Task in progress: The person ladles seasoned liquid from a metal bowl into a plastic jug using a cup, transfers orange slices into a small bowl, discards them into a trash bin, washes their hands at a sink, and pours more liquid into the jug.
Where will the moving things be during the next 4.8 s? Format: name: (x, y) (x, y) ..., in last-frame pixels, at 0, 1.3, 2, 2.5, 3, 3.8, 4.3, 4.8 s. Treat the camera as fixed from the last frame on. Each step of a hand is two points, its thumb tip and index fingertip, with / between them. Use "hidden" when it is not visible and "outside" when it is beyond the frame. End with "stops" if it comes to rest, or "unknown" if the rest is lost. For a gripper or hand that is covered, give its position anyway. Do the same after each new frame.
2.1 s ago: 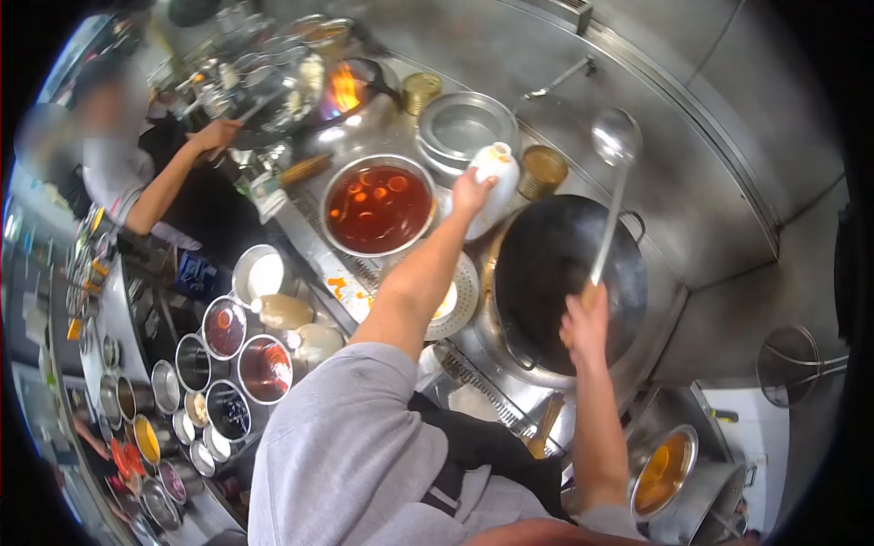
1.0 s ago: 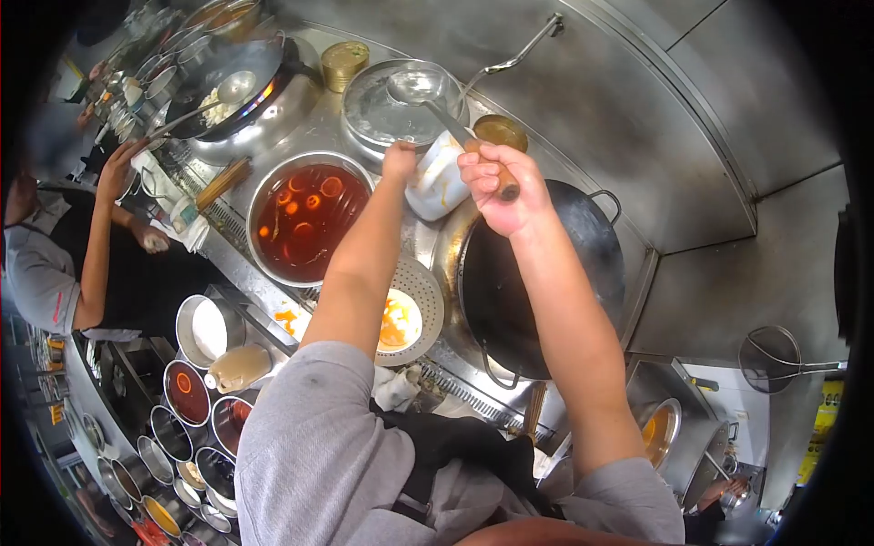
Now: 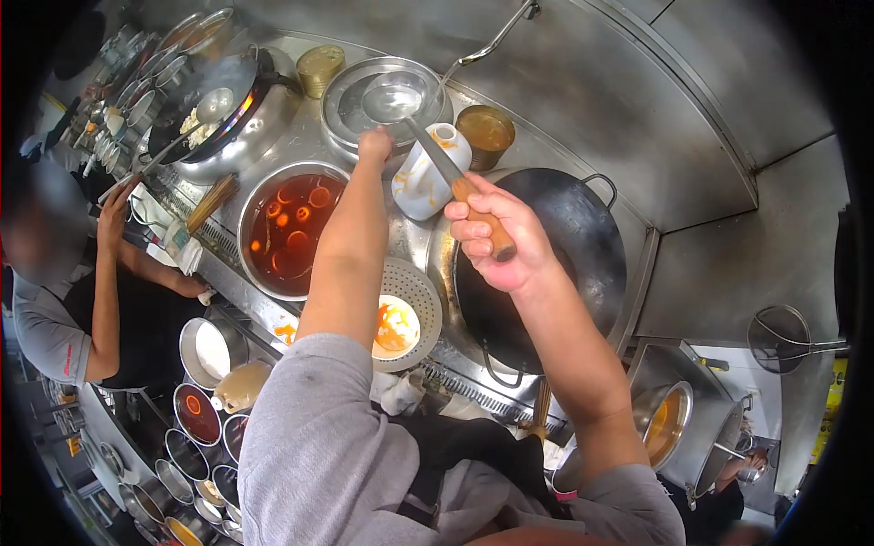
white plastic jug: (429, 175) (447, 174) (440, 174) (429, 174) stops
long metal ladle with wooden handle: (434, 152) (444, 264) (438, 273) (407, 277) (541, 326) (616, 393) (587, 419) (572, 409)
left hand: (390, 137)/(393, 145) (427, 193)/(418, 186) (424, 205)/(410, 186) (395, 223)/(384, 218) (305, 320)/(303, 309) (304, 350)/(290, 326) (309, 355)/(301, 339) (315, 389)/(308, 375)
right hand: (475, 199)/(461, 179) (563, 403)/(535, 381) (542, 406)/(474, 377) (507, 401)/(467, 390) (608, 482)/(585, 444) (562, 466)/(594, 442) (523, 475)/(542, 455) (553, 466)/(551, 467)

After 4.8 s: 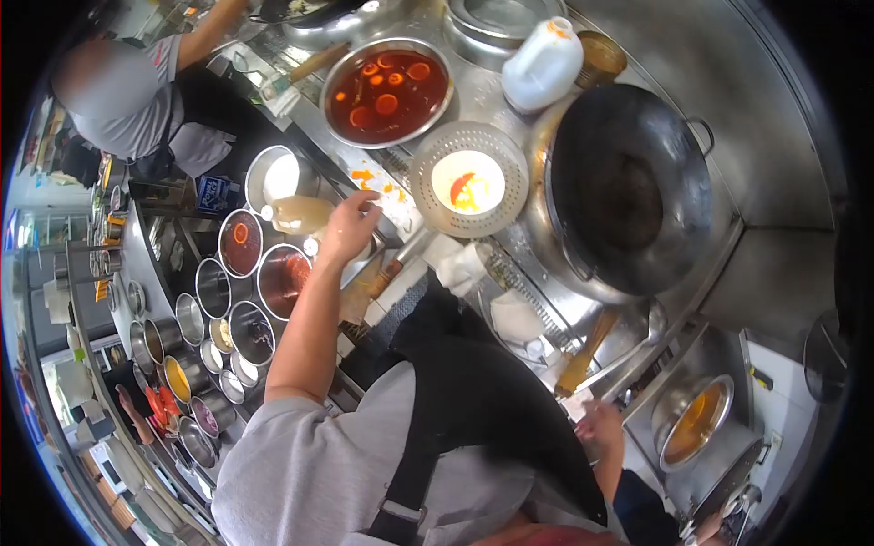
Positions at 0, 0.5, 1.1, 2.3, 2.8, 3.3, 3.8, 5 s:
long metal ladle with wooden handle: (617, 363) (650, 341) stops
empty steel mixing bowl: (197, 444) (197, 444) (197, 444) (197, 444) (197, 444) (197, 444) (197, 444) (128, 374)
left hand: (377, 212)/(375, 199) (375, 254)/(376, 233) (449, 299)/(470, 289) (211, 455)/(200, 445) (170, 451)/(172, 463) (170, 454)/(170, 455) (148, 399)/(145, 397) (130, 394)/(125, 391)
right hand: (586, 407)/(582, 408) (584, 410)/(580, 411) (454, 497)/(463, 485) (424, 430)/(415, 406) (387, 381)/(378, 355) (379, 319)/(371, 307) (286, 307)/(297, 292) (288, 134)/(291, 110)

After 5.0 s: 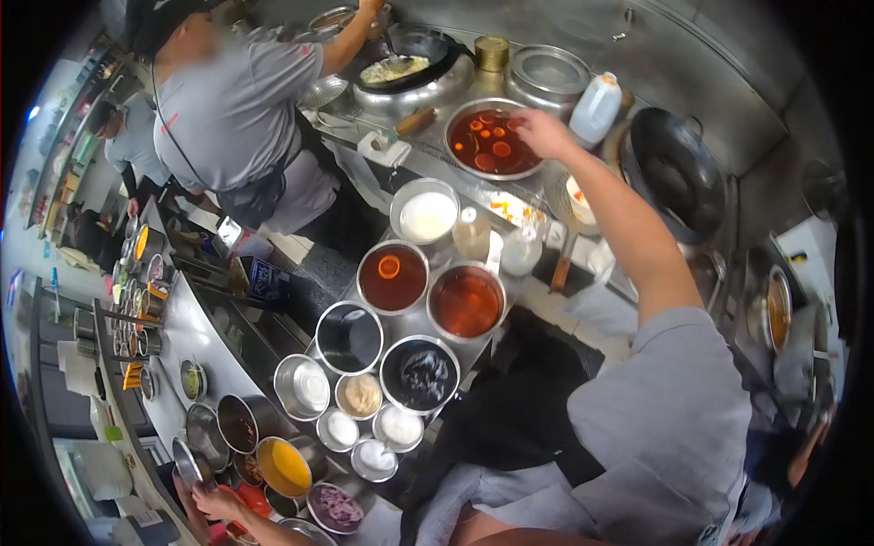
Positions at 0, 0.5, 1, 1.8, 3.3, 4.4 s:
empty steel mixing bowl: (191, 467) (247, 450) (293, 516) (279, 469) (489, 198) (354, 347)
left hand: (207, 489)/(199, 485) (309, 465)/(294, 459) (414, 479)/(391, 496) (432, 439)/(412, 437) (507, 187)/(509, 193) (427, 348)/(430, 357)
right hand: (520, 130)/(515, 115) (419, 84)/(409, 72) (401, 109)/(383, 97) (426, 116)/(407, 103) (565, 129)/(535, 138) (448, 128)/(435, 134)

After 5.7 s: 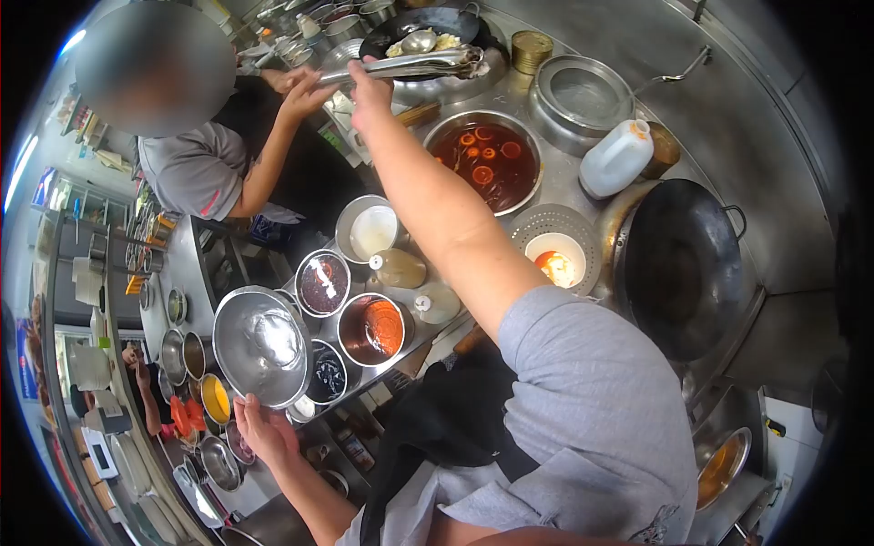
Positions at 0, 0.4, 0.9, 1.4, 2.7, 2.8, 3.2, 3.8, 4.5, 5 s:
white plastic jug: (616, 158) (616, 158) (616, 158) (616, 158) (645, 168) (640, 170) (648, 162) stops
empty steel mixing bowl: (262, 347) (268, 324) (350, 250) (588, 301) (701, 270) stops
long metal tongs: (403, 66) (459, 35) (598, 106) (719, 340) (709, 195) (698, 178) (672, 157) (703, 187) (701, 195) (702, 195)
left hand: (249, 395)/(248, 393) (251, 370)/(251, 365) (298, 291)/(301, 291) (550, 300)/(547, 299) (621, 160)/(610, 142) (611, 164)/(600, 146) (637, 83)/(624, 72) (679, 126)/(677, 120) (672, 131)/(675, 137) (673, 132)/(674, 136)
right hand: (350, 63)/(363, 60) (451, 14)/(444, 20) (572, 121)/(574, 117) (696, 377)/(708, 350) (713, 214)/(700, 221) (709, 192)/(692, 201) (689, 170)/(669, 178) (711, 201)/(696, 203) (707, 212)/(693, 211) (708, 213)/(691, 213)

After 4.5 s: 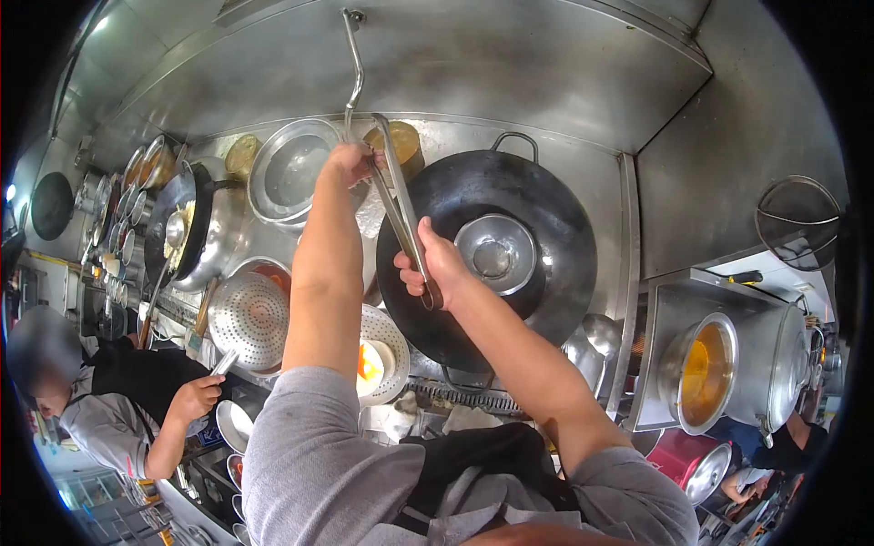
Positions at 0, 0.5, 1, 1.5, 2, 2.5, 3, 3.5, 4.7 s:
left hand: (366, 141)/(372, 145) (367, 141)/(371, 145) (364, 148)/(372, 148) (366, 148)/(371, 153) (361, 140)/(365, 147) (377, 159)/(377, 159) (368, 149)/(374, 148) (378, 149)/(377, 151) (376, 156)/(371, 157)
right hand: (425, 219)/(402, 242) (424, 222)/(399, 248) (422, 225)/(398, 254) (423, 229)/(400, 259) (415, 236)/(408, 251) (417, 275)/(423, 240) (427, 245)/(424, 261) stops

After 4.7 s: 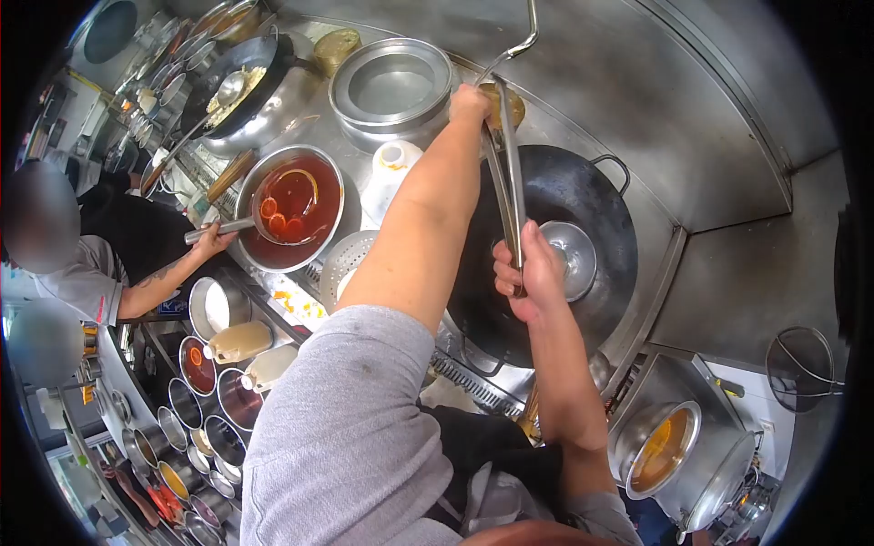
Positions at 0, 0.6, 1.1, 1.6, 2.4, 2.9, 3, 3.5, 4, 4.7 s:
long metal tongs: (507, 184) (658, 372) (635, 418) (606, 442) (563, 450) (536, 442) (538, 435) hidden hidden hidden
metal swivel faucet spout: (530, 34) (530, 34) (537, 13) (470, 21) (513, 37) hidden hidden hidden hidden hidden
left hand: (484, 111)/(478, 108) (492, 142)/(493, 135) (549, 52)/(530, 36) (475, 35)/(476, 29) (507, 279)/(492, 257) (455, 337)/(459, 329) (414, 350)/(418, 343) (324, 376)/(326, 369) (330, 384)/(331, 372) (348, 365)/(347, 353)
right hand: (533, 222)/(514, 227) (624, 426)/(635, 412) (596, 465)/(608, 454) (575, 477)/(586, 469) (527, 484)/(538, 479) (514, 484)/(527, 471) (513, 475)/(530, 461) (515, 450)/(523, 445) (416, 397)/(420, 392) (495, 427)/(495, 421)

